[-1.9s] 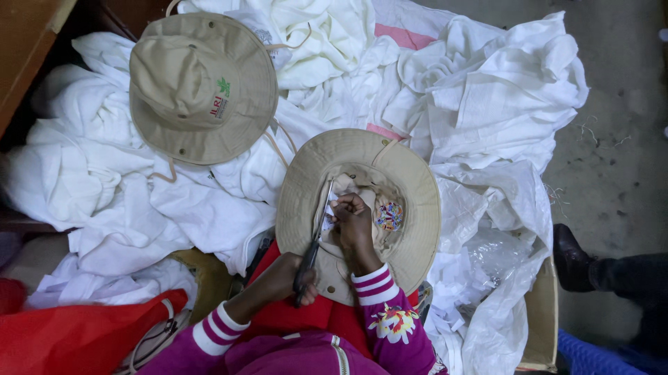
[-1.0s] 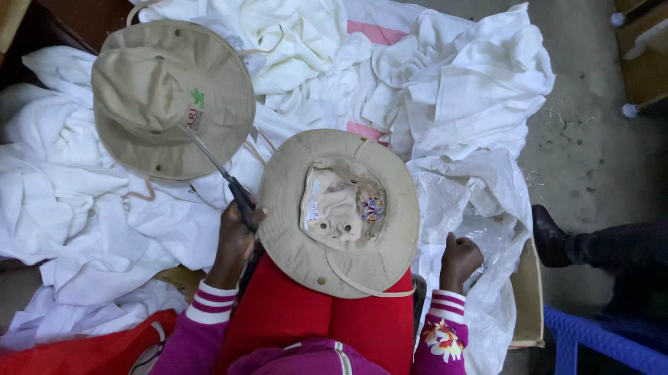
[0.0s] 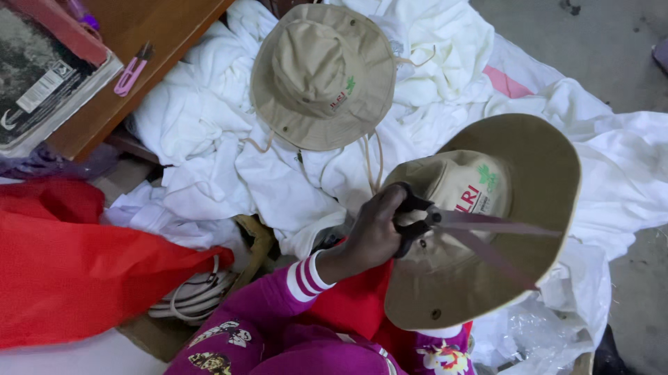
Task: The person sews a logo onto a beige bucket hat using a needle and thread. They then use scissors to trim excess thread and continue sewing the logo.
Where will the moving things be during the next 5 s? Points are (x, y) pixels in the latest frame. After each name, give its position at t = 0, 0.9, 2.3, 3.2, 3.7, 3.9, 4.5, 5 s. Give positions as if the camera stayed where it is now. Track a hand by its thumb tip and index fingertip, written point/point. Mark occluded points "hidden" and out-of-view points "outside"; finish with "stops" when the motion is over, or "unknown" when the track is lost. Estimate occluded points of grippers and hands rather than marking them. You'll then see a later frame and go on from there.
beige bucket hat with logo: (480, 219) (226, 217) stops
beige bucket hat with logo: (323, 77) (323, 77) (407, 133) (452, 247) (456, 257) (468, 259) (479, 263) (478, 265)
black-handled scissors: (444, 219) (243, 173) (194, 184) stops
small pink thread snips: (133, 71) (133, 71) (133, 71) (133, 71) (279, 158) (443, 265) (439, 264) (450, 271)
left hand: (433, 231)/(419, 203) (241, 209)/(229, 201) (392, 184)/(395, 172) (277, 154)/(275, 135) (292, 175)/(301, 167) (430, 279)/(447, 264) (442, 283)/(454, 275) (442, 280)/(453, 272)
right hand: (393, 216)/(381, 204) (451, 236)/(438, 231) (499, 282)/(458, 237) (459, 272)/(444, 263) (478, 300)/(454, 279) (500, 310)/(474, 279) (524, 314)/(502, 276) (521, 314)/(502, 280)

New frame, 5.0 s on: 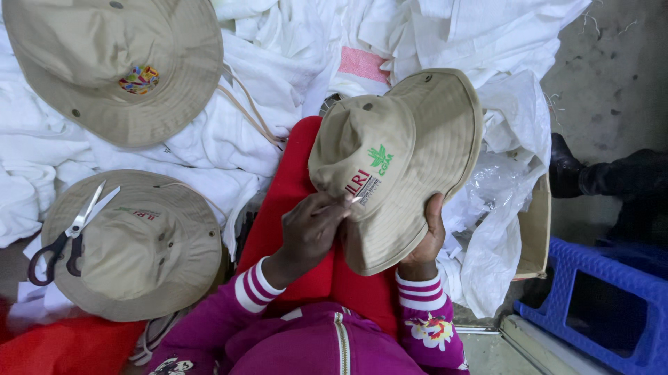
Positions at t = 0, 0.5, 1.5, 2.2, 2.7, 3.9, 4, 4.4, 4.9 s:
small pink thread snips: (344, 206) (343, 220) (317, 203) (337, 223) (336, 224) (347, 216) (347, 211) stops
left hand: (345, 217)/(351, 203) (370, 229)/(348, 211) (339, 216)/(343, 221) (347, 222)/(354, 211) (352, 228)/(355, 232) (341, 227)/(352, 207) (342, 225)/(353, 207) (341, 216)/(354, 201) (344, 218)/(355, 200)
right hand: (440, 206)/(412, 178) (418, 231)/(396, 200) (406, 244)/(396, 220) (409, 240)/(399, 217) (409, 234)/(399, 213) (412, 225)/(389, 207) stops

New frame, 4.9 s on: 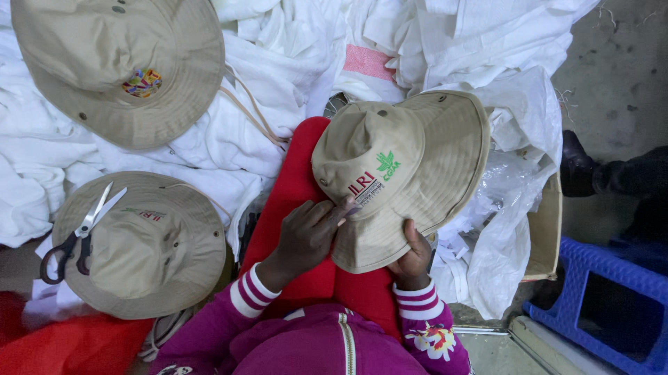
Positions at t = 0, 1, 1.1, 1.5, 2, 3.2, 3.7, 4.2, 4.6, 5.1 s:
small pink thread snips: (349, 211) (342, 210) (325, 201) (346, 209) (346, 210) (351, 213) (340, 200) (341, 193) stops
left hand: (344, 222)/(355, 204) (342, 219)/(347, 196) (330, 213)/(333, 186) (342, 220)/(350, 203) (343, 219)/(352, 202) (348, 221)/(350, 203) (349, 216)/(359, 200) (352, 211)/(362, 199) (350, 211)/(362, 196) (348, 214)/(360, 203)

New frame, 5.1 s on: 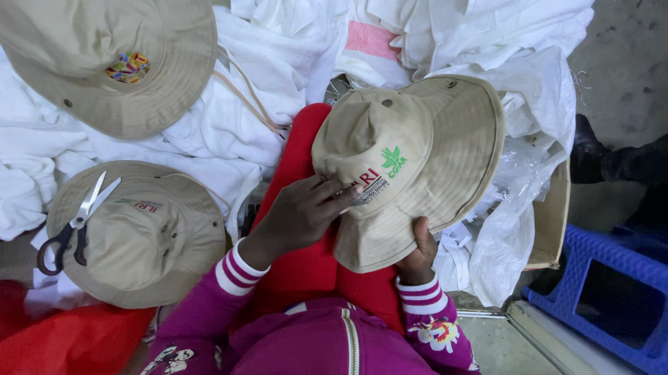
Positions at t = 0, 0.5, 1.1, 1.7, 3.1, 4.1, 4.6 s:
beige bucket hat with logo: (408, 167) (408, 167) (406, 164) (400, 184) (405, 201) stops
small pink thread snips: (344, 192) (343, 191) (348, 191) (335, 229) (333, 243) stops
left hand: (349, 212)/(361, 200) (342, 206)/(355, 200) (342, 205)/(361, 197) (342, 249)/(360, 233) (340, 265)/(361, 249) (340, 267)/(358, 252) (331, 266)/(354, 255)
right hand: (428, 223)/(402, 200) (430, 223)/(399, 202) (431, 220)/(399, 195) (451, 232)/(420, 204) (457, 243)/(424, 205) stops

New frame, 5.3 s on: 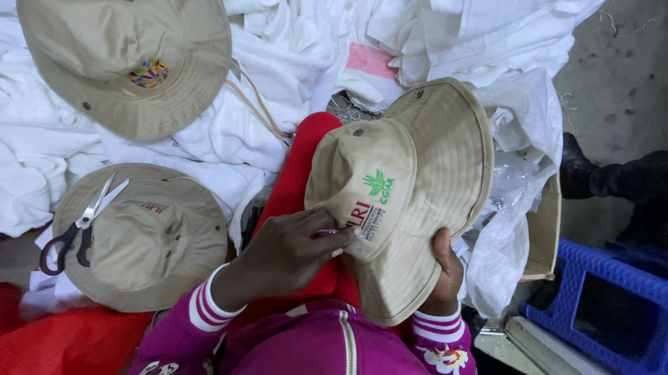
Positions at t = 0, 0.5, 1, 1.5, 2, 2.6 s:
left hand: (339, 251)/(355, 239) (334, 256)/(353, 239) (330, 254)/(354, 238) (338, 253)/(354, 239) (326, 257)/(351, 242) (338, 256)/(355, 241)
right hand: (448, 237)/(423, 205) (445, 237)/(419, 208) (446, 236)/(421, 204) (446, 238)/(418, 206) (445, 239)/(412, 206) (445, 240)/(402, 207)

